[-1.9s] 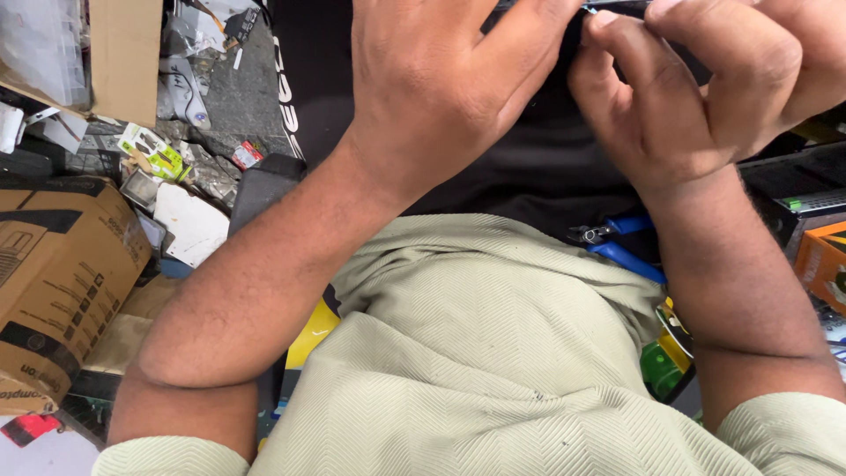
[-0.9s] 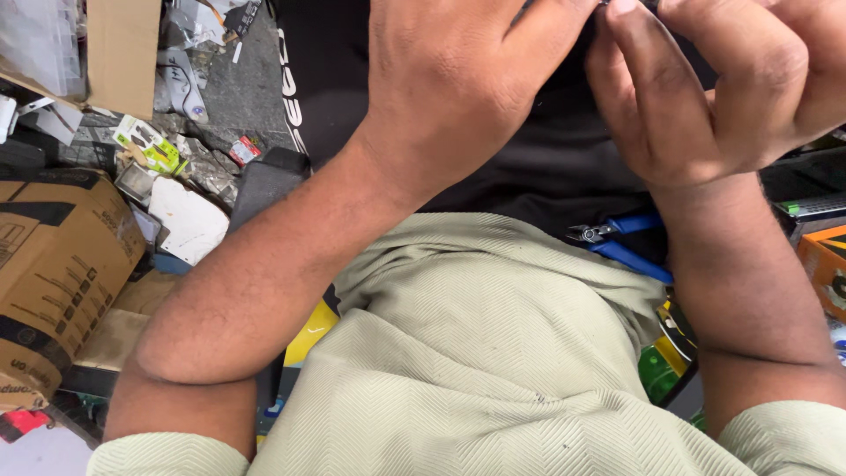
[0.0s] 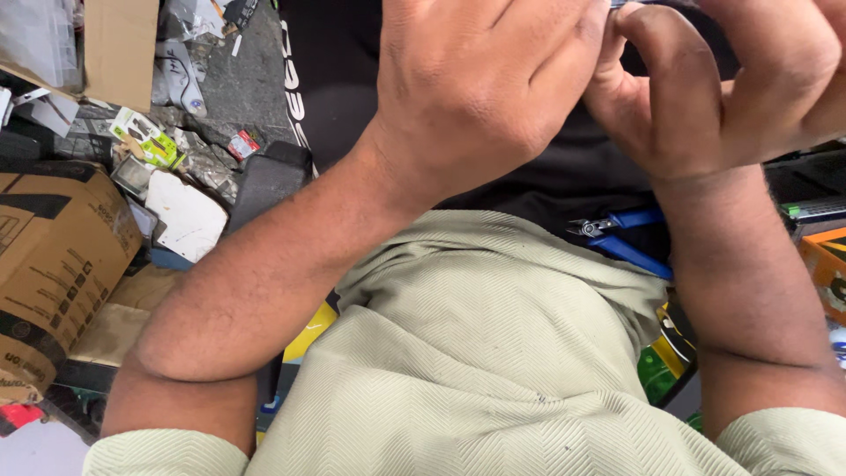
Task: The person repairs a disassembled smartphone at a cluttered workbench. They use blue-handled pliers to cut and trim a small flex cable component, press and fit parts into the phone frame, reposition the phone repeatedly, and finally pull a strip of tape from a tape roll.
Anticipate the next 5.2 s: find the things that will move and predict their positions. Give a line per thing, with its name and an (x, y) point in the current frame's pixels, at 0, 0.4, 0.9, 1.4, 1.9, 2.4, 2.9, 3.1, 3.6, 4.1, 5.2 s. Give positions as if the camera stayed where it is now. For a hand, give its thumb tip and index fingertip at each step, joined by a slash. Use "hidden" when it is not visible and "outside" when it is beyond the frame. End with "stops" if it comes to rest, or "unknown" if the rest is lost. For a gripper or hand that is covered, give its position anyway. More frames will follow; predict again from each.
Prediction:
blue-handled cutting pliers: (617, 237) (617, 237) (617, 237) (617, 237) (617, 237) (617, 237) (617, 237) (643, 260) (833, 307) (778, 319) (678, 267)
tiny light-blue phone component: hidden hidden hidden hidden (837, 113) (771, 163) (784, 166) (783, 184) hidden hidden hidden
left hand: (554, 34)/outside (555, 29)/(571, 14) (550, 21)/(553, 29) (547, 26)/(552, 30) (626, 19)/outside (751, 195)/(757, 163) (764, 184)/(735, 154) (768, 203)/(724, 172) (763, 266)/(748, 248) (709, 244)/(706, 229) (691, 287)/(681, 278)
right hand: (665, 19)/(649, 25) (666, 23)/(651, 18) (676, 23)/(654, 14) (671, 53)/(659, 46) (804, 141)/(827, 128) (718, 169)/(765, 148) (664, 253)/(716, 184) (636, 275)/(668, 217) (763, 289)/outside (704, 263)/(825, 294) (723, 308)/(694, 199)

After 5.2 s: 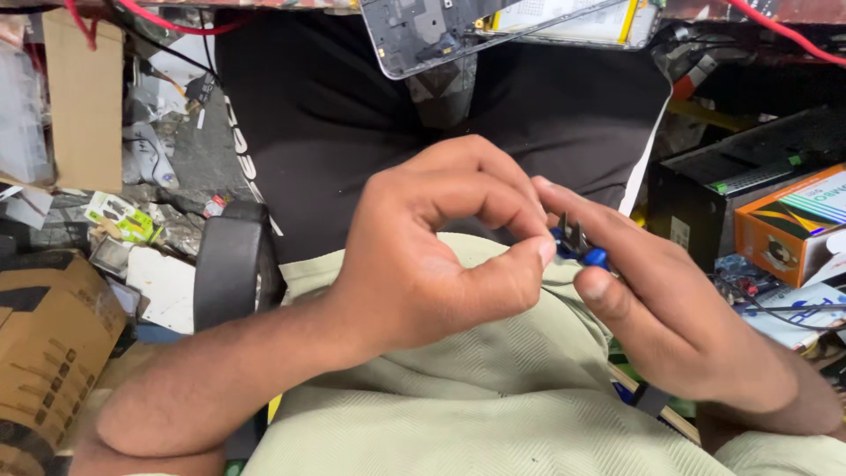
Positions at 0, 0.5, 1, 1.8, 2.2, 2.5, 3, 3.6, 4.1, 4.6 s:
blue-handled cutting pliers: (582, 249) (575, 274) (583, 308) (585, 347) (583, 348) (582, 348) (583, 350) (586, 348) (613, 275) (574, 236)
tiny light-blue phone component: hidden (547, 248) (557, 300) (571, 341) (568, 344) (567, 343) (569, 344) (589, 334) (605, 326) (617, 321)
left hand: (533, 254)/(528, 249) (530, 262)/(522, 248) (544, 299)/(544, 278) (573, 314)/(569, 303) (574, 319)/(570, 306) (572, 319)/(567, 307) (567, 319)/(568, 309) (565, 317)/(567, 309) (598, 310)/(584, 306) (600, 294)/(596, 302)
right hand: (591, 271)/(559, 191) (580, 299)/(564, 207) (561, 306)/(581, 224) (571, 324)/(586, 265) (562, 331)/(579, 267) (564, 330)/(576, 268) (560, 327)/(572, 266) (553, 325)/(572, 261) (594, 282)/(609, 223) (566, 276)/(553, 225)

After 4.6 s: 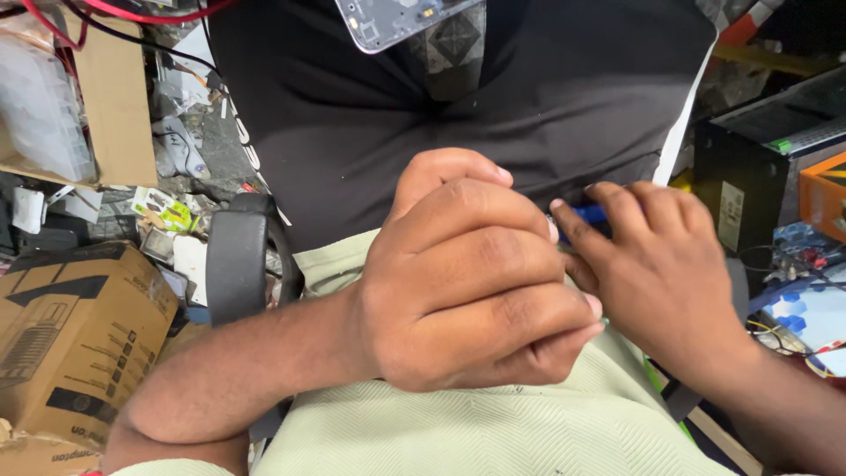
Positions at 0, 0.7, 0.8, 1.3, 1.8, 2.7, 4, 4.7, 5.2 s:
tiny light-blue phone component: (604, 321) (563, 163) (563, 161) (560, 152) (506, 1) (486, 6) outside outside outside
phone housing frame with purple edge: (403, 16) (403, 16) (403, 16) (403, 16) outside outside outside outside hidden
left hand: (588, 289)/(578, 301) (526, 188)/(538, 192) (525, 184)/(535, 188) (532, 175)/(544, 162) (436, 46)/outside (431, 38)/outside (415, 33)/outside (411, 28)/outside (416, 33)/outside
right hand: (577, 259)/(560, 205) (550, 204)/(570, 174) (553, 200)/(570, 174) (574, 176)/(569, 159) (582, 21)/(580, 2) (564, 27)/(554, 11) (550, 24)/(533, 5) (540, 18)/outside (540, 25)/(516, 7)

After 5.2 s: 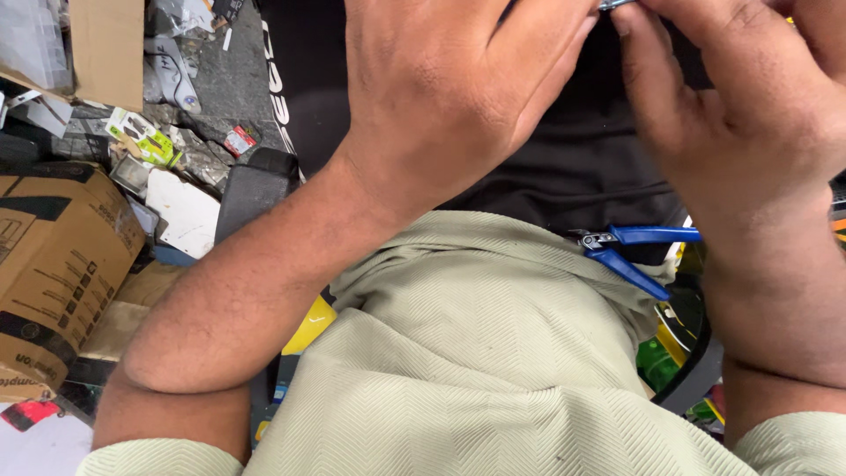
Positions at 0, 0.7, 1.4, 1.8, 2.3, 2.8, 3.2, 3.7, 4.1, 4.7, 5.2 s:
tiny light-blue phone component: (612, 4) (609, 13) hidden hidden hidden (599, 18) (611, 63) (669, 124) (731, 25) (687, 99) (660, 132)
phone housing frame with purple edge: hidden hidden hidden hidden (504, 22) outside outside outside outside outside outside
left hand: (544, 35)/outside (529, 37)/outside (534, 36)/(565, 2) (518, 62)/(549, 29) (475, 68)/(518, 39) (498, 56)/(530, 29) (551, 87)/(576, 69) (611, 138)/(655, 111) outside (515, 79)/outside (533, 97)/outside
right hand: (677, 55)/(664, 31) (676, 48)/(658, 23) (656, 32)/(630, 11) (646, 41)/(622, 20) (650, 44)/(628, 24) (670, 42)/(655, 15) (668, 62)/(667, 42) (679, 108)/(706, 100) (758, 25)/(802, 24) (727, 82)/(724, 87) (703, 130)/(699, 151)

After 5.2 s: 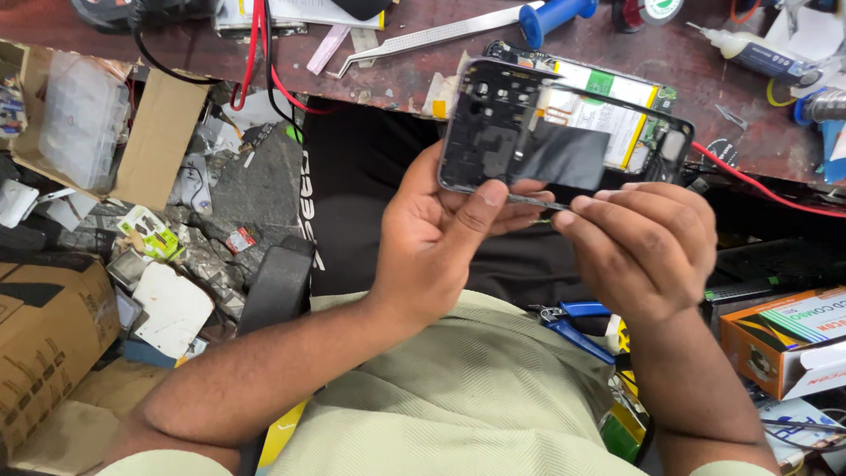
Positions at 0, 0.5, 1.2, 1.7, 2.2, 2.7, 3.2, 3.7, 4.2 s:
tiny light-blue phone component: (553, 208) (568, 238) hidden hidden hidden hidden hidden (529, 212) (520, 157)
phone housing frame with purple edge: (562, 139) (614, 209) (619, 239) (621, 253) (614, 260) (592, 240) (570, 204) (550, 163) (536, 124)
left hand: (492, 190)/(495, 144) (521, 244)/(521, 200) (534, 246)/(551, 207) (522, 248)/(555, 210) (539, 255)/(530, 214) (515, 255)/(502, 209) (514, 243)/(499, 194) (507, 209)/(491, 160) (495, 146)/(492, 113)
right hand: (572, 207)/(569, 215) (588, 248)/(597, 249) (618, 259)/(596, 237) (606, 287)/(624, 243) (595, 279)/(575, 255) (575, 262)/(553, 248) (541, 240)/(525, 227) (561, 207)/(550, 205) (558, 176)/(562, 168)

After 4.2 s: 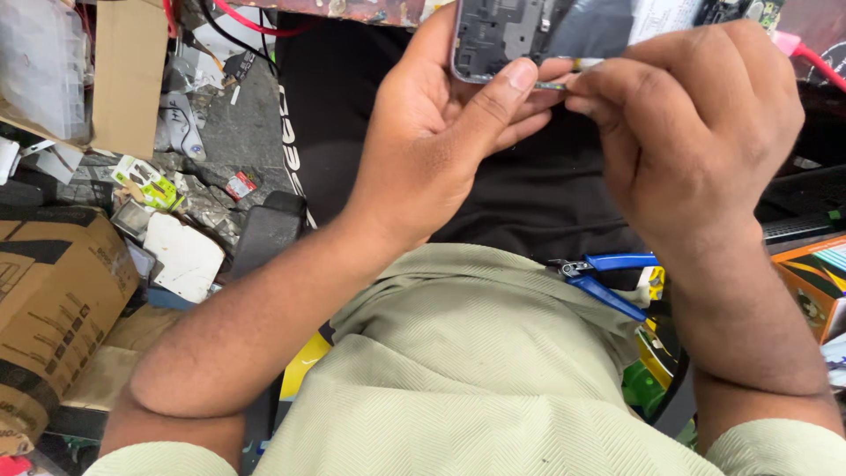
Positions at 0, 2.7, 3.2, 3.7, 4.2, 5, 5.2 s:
phone housing frame with purple edge: (582, 33) hidden hidden (607, 72) outside outside outside

